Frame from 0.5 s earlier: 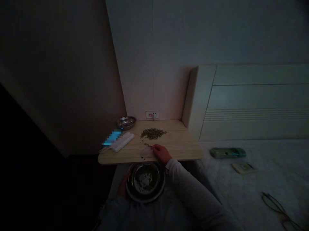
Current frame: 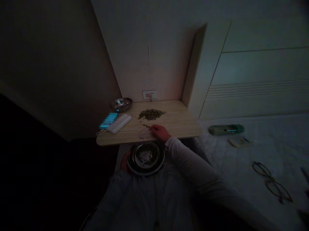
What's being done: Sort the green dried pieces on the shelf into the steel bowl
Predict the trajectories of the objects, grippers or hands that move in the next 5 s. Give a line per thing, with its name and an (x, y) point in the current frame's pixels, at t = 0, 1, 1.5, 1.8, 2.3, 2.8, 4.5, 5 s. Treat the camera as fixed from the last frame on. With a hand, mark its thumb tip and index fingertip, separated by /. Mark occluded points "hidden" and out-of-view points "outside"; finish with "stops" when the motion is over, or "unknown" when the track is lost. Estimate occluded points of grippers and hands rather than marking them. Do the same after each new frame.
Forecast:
large steel bowl: (146, 158) (148, 166) (147, 164) (147, 162) (147, 159) stops

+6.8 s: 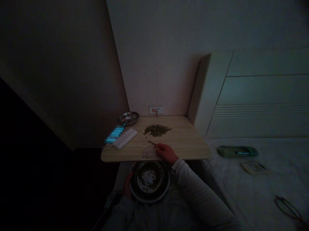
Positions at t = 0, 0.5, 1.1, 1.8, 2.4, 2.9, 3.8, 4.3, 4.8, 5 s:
clear plastic scraper: (150, 153) (149, 153) (149, 154) (149, 154) (151, 150) (152, 145) (150, 151) (150, 153) (154, 152) (161, 148)
right hand: (158, 151)/(154, 149) (157, 151)/(154, 150) (158, 152)/(154, 151) (157, 153)/(153, 151) (158, 151)/(154, 149) (159, 147)/(156, 144) (158, 149)/(154, 147) (157, 152)/(153, 149) (163, 152)/(160, 149) (169, 149)/(167, 147)

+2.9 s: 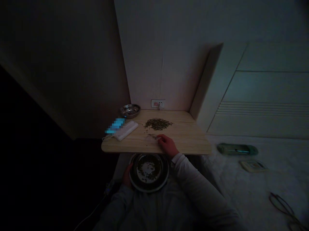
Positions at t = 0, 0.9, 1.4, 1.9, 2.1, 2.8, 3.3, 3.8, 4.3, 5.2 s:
clear plastic scraper: (152, 139) (151, 144) (150, 146) (154, 146) (161, 142) (166, 133) (162, 132) (160, 137) (156, 140) (168, 146)
right hand: (160, 141)/(157, 138) (158, 143)/(155, 141) (157, 146)/(154, 143) (163, 146)/(160, 144) (169, 143)/(167, 141) (173, 133)/(171, 131) (168, 131)/(167, 130) (167, 136)/(165, 135) (164, 139)/(162, 138) (177, 146)/(176, 146)

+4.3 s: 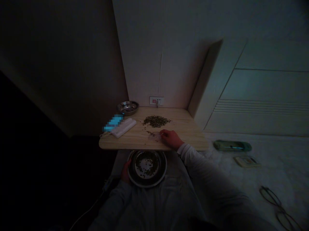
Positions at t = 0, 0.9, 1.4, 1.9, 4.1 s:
clear plastic scraper: (154, 137) (166, 142) (158, 140) (148, 138) (158, 137)
right hand: (163, 136)/(160, 135) (175, 142)/(173, 142) (166, 140)/(163, 139) (155, 138)/(152, 136) (166, 136)/(163, 135)

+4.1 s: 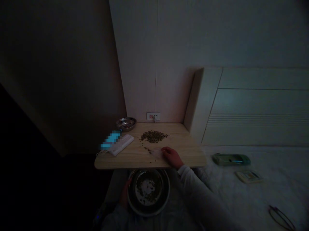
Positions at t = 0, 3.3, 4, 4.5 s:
clear plastic scraper: (156, 153) (151, 147) stops
right hand: (164, 152)/(161, 151) (159, 148)/(157, 146) stops

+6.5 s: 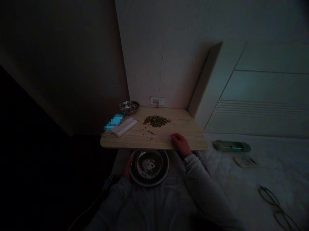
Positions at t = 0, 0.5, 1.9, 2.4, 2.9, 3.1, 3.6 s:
clear plastic scraper: (166, 138) (161, 142) (154, 132) (141, 132) (138, 135) (139, 137) (143, 141)
right hand: (172, 138)/(170, 137) (168, 141)/(167, 142) (161, 133)/(160, 131) (149, 131)/(147, 129) (146, 136)/(144, 135) (148, 138)/(145, 137) (153, 141)/(149, 140)

